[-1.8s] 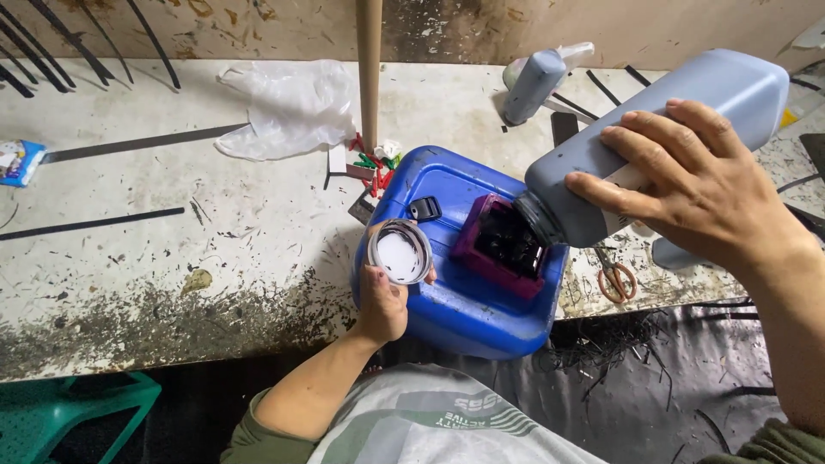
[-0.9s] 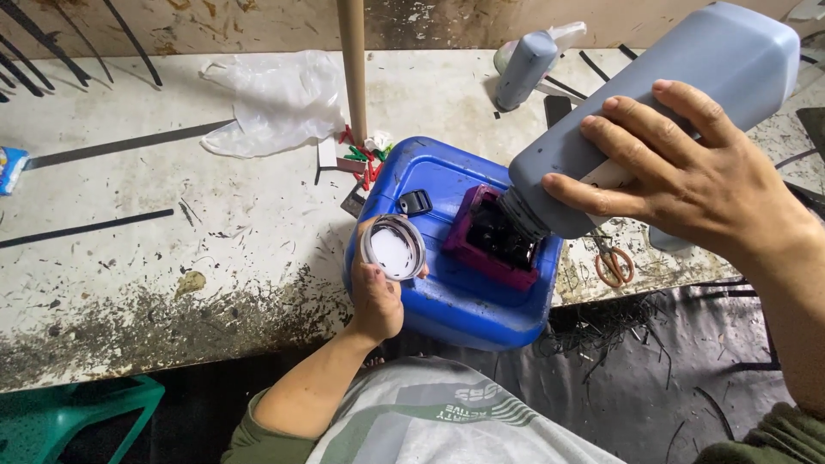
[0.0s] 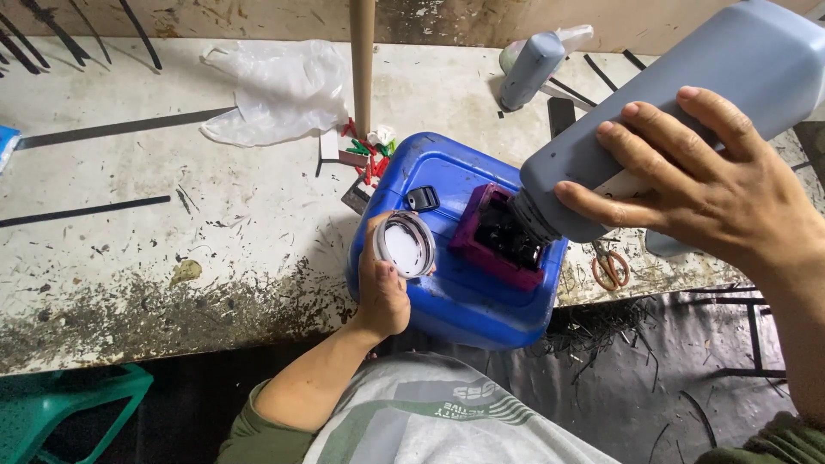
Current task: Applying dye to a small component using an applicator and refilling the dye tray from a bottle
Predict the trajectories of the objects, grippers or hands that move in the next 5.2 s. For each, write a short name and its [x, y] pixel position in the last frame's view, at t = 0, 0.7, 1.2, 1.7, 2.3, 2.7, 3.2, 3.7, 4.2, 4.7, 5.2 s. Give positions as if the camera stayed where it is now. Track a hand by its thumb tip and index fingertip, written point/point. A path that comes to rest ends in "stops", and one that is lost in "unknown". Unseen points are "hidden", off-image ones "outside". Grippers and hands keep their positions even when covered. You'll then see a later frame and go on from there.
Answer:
grey dye bottle with white label: [670, 119] [671, 119] [668, 119] [670, 116] [662, 130] [662, 131] [659, 125] [662, 123] [649, 145] [599, 170] [604, 165]
round grey bottle cap: [405, 245] [406, 246] [406, 245] [405, 246] [406, 244] [407, 245] [407, 244] [408, 245] [415, 235] [486, 193] [514, 206]
left hand: [383, 262]/[404, 220] [384, 265]/[404, 220] [385, 266]/[404, 221] [385, 264]/[401, 219] [392, 265]/[400, 215] [393, 265]/[401, 215] [393, 264]/[400, 215] [394, 265]/[402, 217] [407, 257]/[407, 203] [489, 230]/[481, 146] [513, 243]/[519, 159]
right hand: [642, 151]/[563, 185] [643, 146]/[562, 181] [628, 145]/[558, 173] [628, 141]/[555, 162] [622, 161]/[551, 186] [595, 174]/[546, 197] [625, 156]/[548, 172] [632, 152]/[553, 169] [608, 172]/[569, 160] [593, 207]/[587, 141] [592, 195]/[592, 138]

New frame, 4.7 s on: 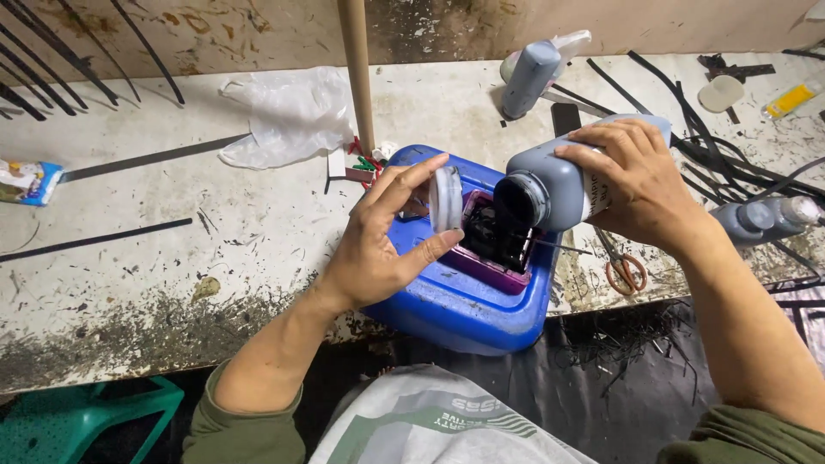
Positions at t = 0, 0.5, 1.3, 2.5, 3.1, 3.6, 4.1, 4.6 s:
grey dye bottle with white label: [580, 174] [585, 169] [589, 166] [593, 162] [583, 163] [582, 169] [581, 174] [591, 173]
round grey bottle cap: [446, 201] [499, 213] [436, 260] [450, 268] stops
thin applicator stick: [559, 246] [559, 246] [559, 246] [540, 249] [458, 188] [470, 158] stops
left hand: [458, 236]/[444, 158] [487, 248]/[484, 168] [429, 295]/[417, 235] [533, 245]/[533, 246] [462, 176]/[460, 186] [476, 138]/[472, 171] [480, 138]/[473, 166] [482, 144]/[473, 173]
right hand: [581, 211]/[563, 146] [578, 199]/[567, 143] [580, 185]/[571, 139] [580, 182]/[573, 132] [576, 180]/[561, 140] [570, 188]/[559, 147] [573, 187]/[559, 155] [575, 196]/[580, 145]

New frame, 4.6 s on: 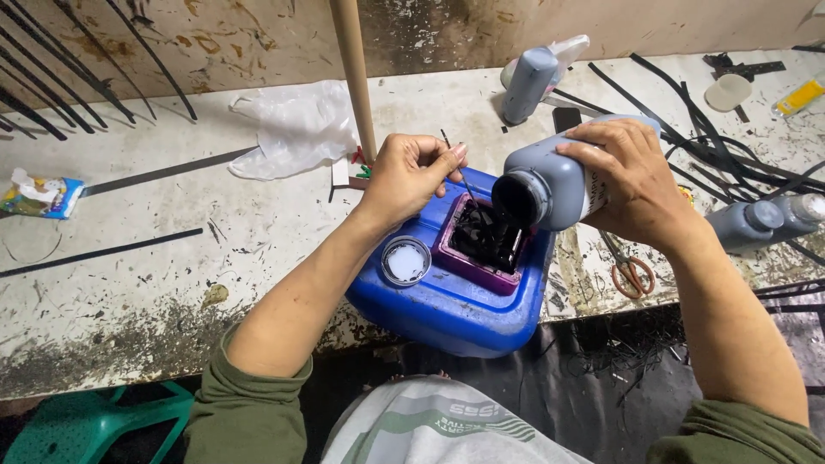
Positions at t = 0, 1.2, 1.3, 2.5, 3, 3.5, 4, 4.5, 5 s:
grey dye bottle with white label: [576, 174] [608, 190] [617, 195] [612, 261] [593, 309] [661, 328] [721, 326] [742, 328] [746, 334]
round grey bottle cap: [405, 262] [405, 262] [405, 262] [440, 295] [576, 325] [746, 351] outside [822, 323] outside
thin applicator stick: [458, 165] [471, 190] [465, 204] [444, 209] stops
left hand: [465, 148]/[458, 176] [486, 192]/[470, 208] [479, 205]/[478, 202] [436, 317]/[427, 254] [525, 320]/[573, 268] [637, 352]/[666, 290] [721, 328]/[747, 285] [720, 334]/[732, 286] [739, 338]/[757, 292]
right hand: [564, 197]/[562, 146] [586, 219]/[629, 154] [593, 231]/[644, 155] [565, 290]/[645, 228] [559, 337]/[642, 274] [600, 343]/[696, 298] [668, 337]/[756, 288] [679, 344]/[763, 292] [686, 351]/[762, 296]

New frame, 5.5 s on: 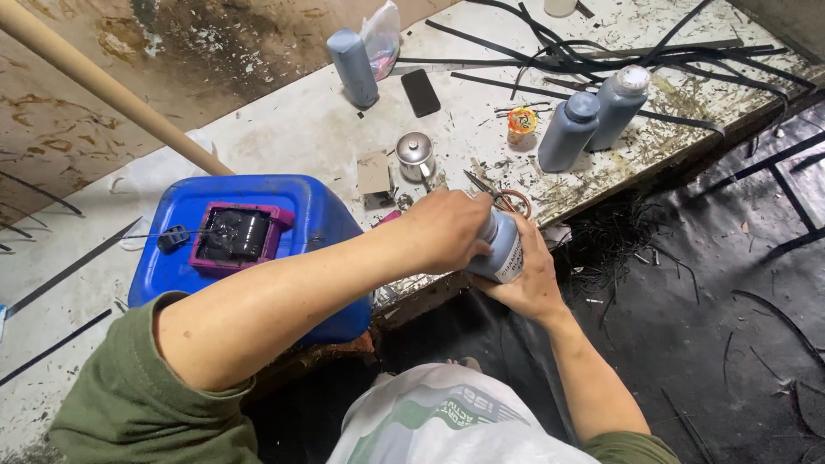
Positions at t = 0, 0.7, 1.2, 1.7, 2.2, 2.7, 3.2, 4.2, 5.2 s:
grey dye bottle with white label: [499, 247] [478, 274] [468, 245] [513, 153] [508, 145] stops
round grey bottle cap: [485, 226] [462, 255] [454, 231] [518, 134] [510, 131] stops
plain grey capped dye bottle: [567, 131] [567, 131] [567, 131] [567, 131] [567, 131] [566, 129] [612, 137] [521, 209] [502, 253]
left hand: [492, 252]/[474, 221] [461, 276]/[453, 241] [430, 283]/[435, 248] [413, 298]/[415, 303] [439, 272]/[441, 277] [453, 264]/[455, 268] [462, 258]/[463, 263] [242, 389]/[230, 354] [188, 323]/[182, 320]
right hand: [470, 276]/[505, 210] [457, 301]/[478, 245] [454, 273]/[479, 217] [493, 164]/[536, 136] [488, 157]/[528, 132] [547, 126]/[594, 99] [600, 139]/[651, 103] [555, 208]/[549, 191] [460, 284]/[502, 237]

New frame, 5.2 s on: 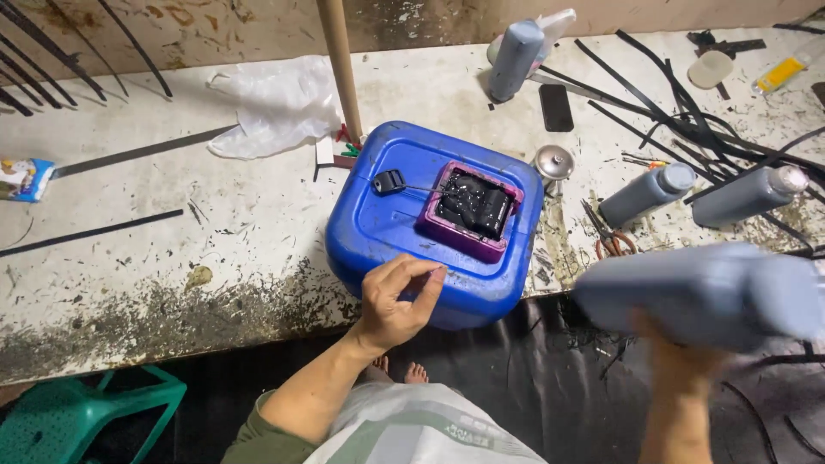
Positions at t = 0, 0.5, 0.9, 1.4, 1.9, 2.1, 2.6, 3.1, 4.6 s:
thin applicator stick: [423, 188] [423, 188] [423, 188] [423, 188] [460, 180] [471, 189] [458, 194] [480, 180] [464, 190]
plain grey capped dye bottle: [696, 296] [679, 301] [718, 321] [455, 264] [362, 249] [365, 248] [359, 250] [356, 244] [354, 237]
left hand: [445, 272]/[441, 266] [444, 270]/[440, 265] [442, 275]/[440, 268] [440, 345]/[418, 232] [383, 330]/[362, 253] [381, 329]/[361, 255] [381, 324]/[370, 267] [382, 320]/[371, 264] [383, 315]/[372, 265]
right hand: [641, 311]/[732, 286] [632, 318]/[708, 290] [680, 335]/[740, 323] [494, 311]/[484, 231] [461, 168]/[461, 166] [484, 176]/[483, 164] [473, 189]/[472, 181] [491, 176]/[489, 169] [483, 180]/[480, 177]

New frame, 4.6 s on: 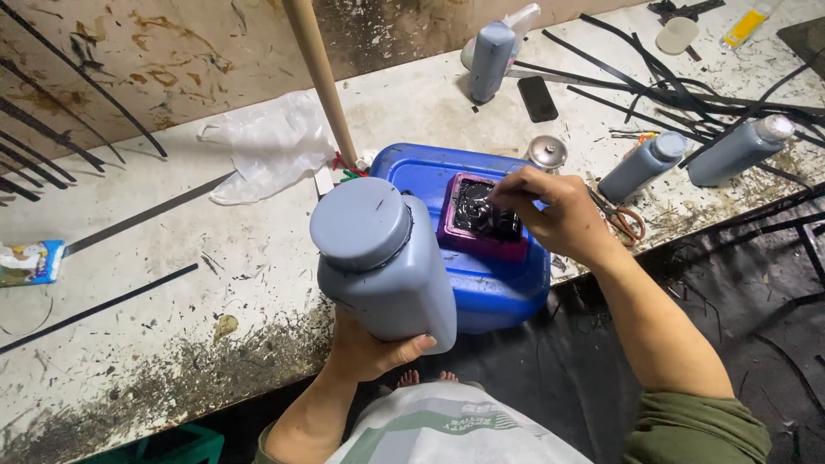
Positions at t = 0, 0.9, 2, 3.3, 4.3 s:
thin applicator stick: [485, 206] [524, 192] [540, 183] stops
plain grey capped dye bottle: [385, 268] [400, 257] [625, 378] [558, 379] [515, 384]
left hand: [428, 339]/[408, 292] [435, 334]/[407, 266] [526, 398]/[527, 361] [504, 355]/[509, 341] [458, 313]/[463, 298]
right hand: [499, 193]/[496, 191] [516, 198]/[532, 150] [623, 404]/[679, 372] [550, 410]/[615, 357] [498, 408]/[565, 363]

